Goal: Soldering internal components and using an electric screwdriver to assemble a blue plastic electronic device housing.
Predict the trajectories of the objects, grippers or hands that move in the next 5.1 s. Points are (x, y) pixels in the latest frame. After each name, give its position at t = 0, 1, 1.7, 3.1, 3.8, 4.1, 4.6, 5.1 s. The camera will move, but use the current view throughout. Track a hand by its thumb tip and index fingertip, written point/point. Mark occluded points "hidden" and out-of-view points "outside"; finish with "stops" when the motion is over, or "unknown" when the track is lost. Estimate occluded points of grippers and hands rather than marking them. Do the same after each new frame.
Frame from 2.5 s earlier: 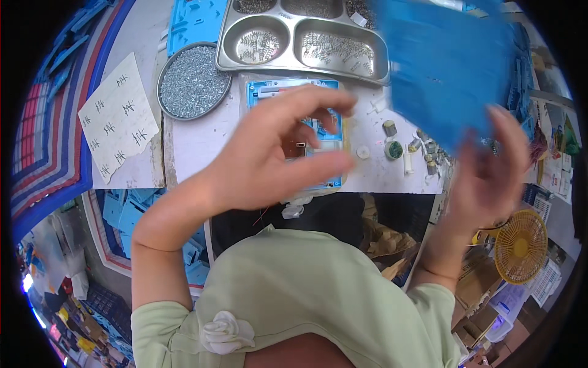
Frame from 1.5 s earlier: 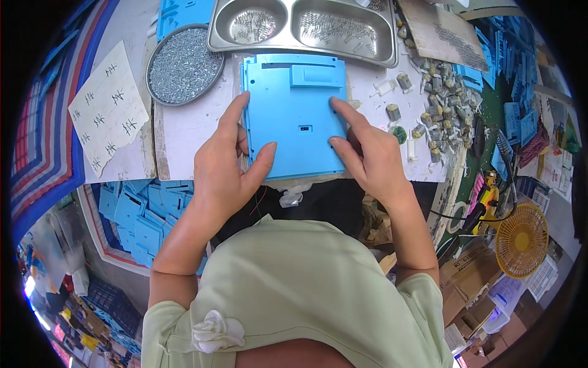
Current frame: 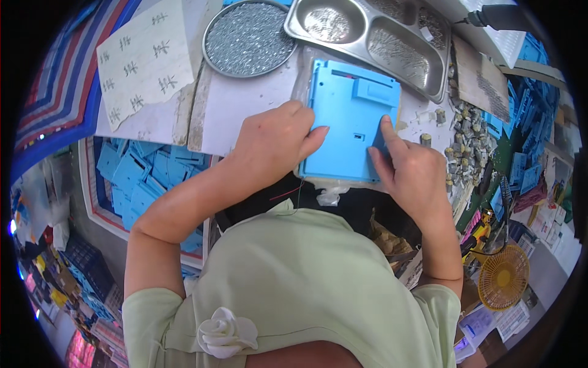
left hand: (321, 134)/(301, 131) (239, 44)/(228, 46) (321, 81)/(309, 75) (280, 61)/(274, 56) (342, 141)/(333, 136) (379, 166)/(378, 156) (328, 110)/(335, 89) (237, 36)/(231, 34)
right hand: (376, 153)/(387, 122) (253, 28)/(261, 29) (402, 61)/(402, 63) (384, 135)/(386, 124) (386, 129)/(389, 121) (396, 130)/(400, 115) (442, 113)/(447, 103) unknown

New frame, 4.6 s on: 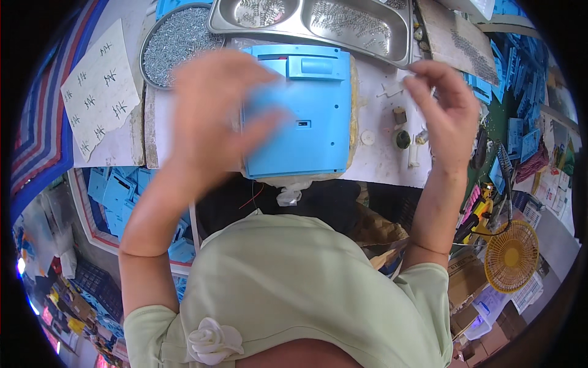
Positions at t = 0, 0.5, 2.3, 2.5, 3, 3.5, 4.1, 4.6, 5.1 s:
gray electric screwdriver: hidden hidden (448, 265) (485, 238) (489, 166) (523, 210) (504, 235) (519, 195) (494, 75)
left hand: (263, 102)/(262, 77) (173, 48)/(168, 47) (307, 146)/(301, 135) (309, 146)/(301, 136) (312, 150)/(306, 135) (309, 156)/(298, 140) (317, 158)/(322, 145) (253, 83)/(239, 60) (183, 44)/(171, 51)

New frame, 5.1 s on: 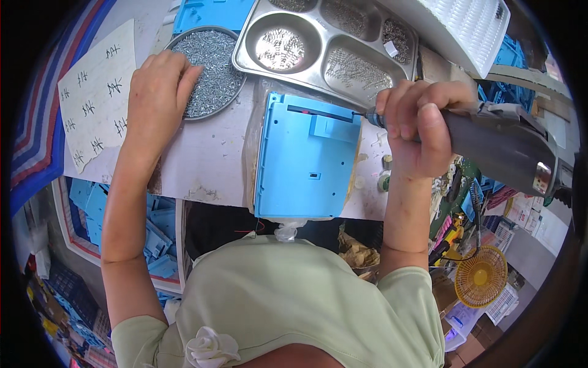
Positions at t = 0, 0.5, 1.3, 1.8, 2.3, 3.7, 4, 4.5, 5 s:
gray electric screwdriver: (478, 140) (481, 135) (502, 188) (471, 128) (458, 200) (396, 116) (365, 250) (342, 291) (337, 254)
left hand: (199, 68)/(185, 73) (248, 110)/(229, 108) (322, 146)/(320, 146) (301, 153)/(295, 157) (291, 159)/(283, 161) (243, 148)/(237, 142) (258, 156)/(251, 149) (253, 177)/(250, 171) (249, 187)/(234, 186)
right hand: (422, 109)/(430, 100) (431, 107)/(426, 85) (490, 180)/(488, 138) (403, 104)/(411, 94) (458, 244)/(451, 176) (276, 97)/(301, 98) (355, 243)/(313, 177) (306, 290)/(294, 215) (236, 238)/(262, 210)

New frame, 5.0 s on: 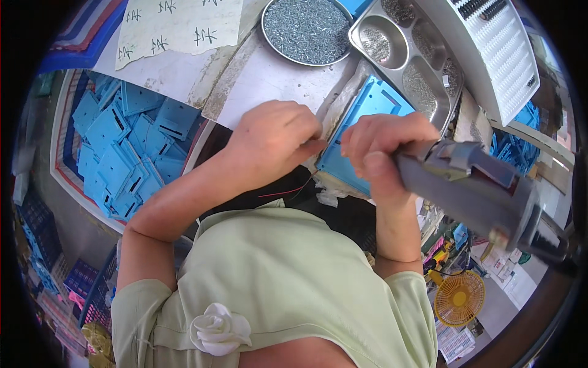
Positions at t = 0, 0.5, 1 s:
gray electric screwdriver: (455, 182) (472, 216) (418, 264)
left hand: (321, 142)/(311, 135) (324, 160)/(339, 147) (339, 153)/(357, 145)
right hand: (365, 161)/(383, 147) (437, 238)/(436, 187) (327, 216)/(353, 200)

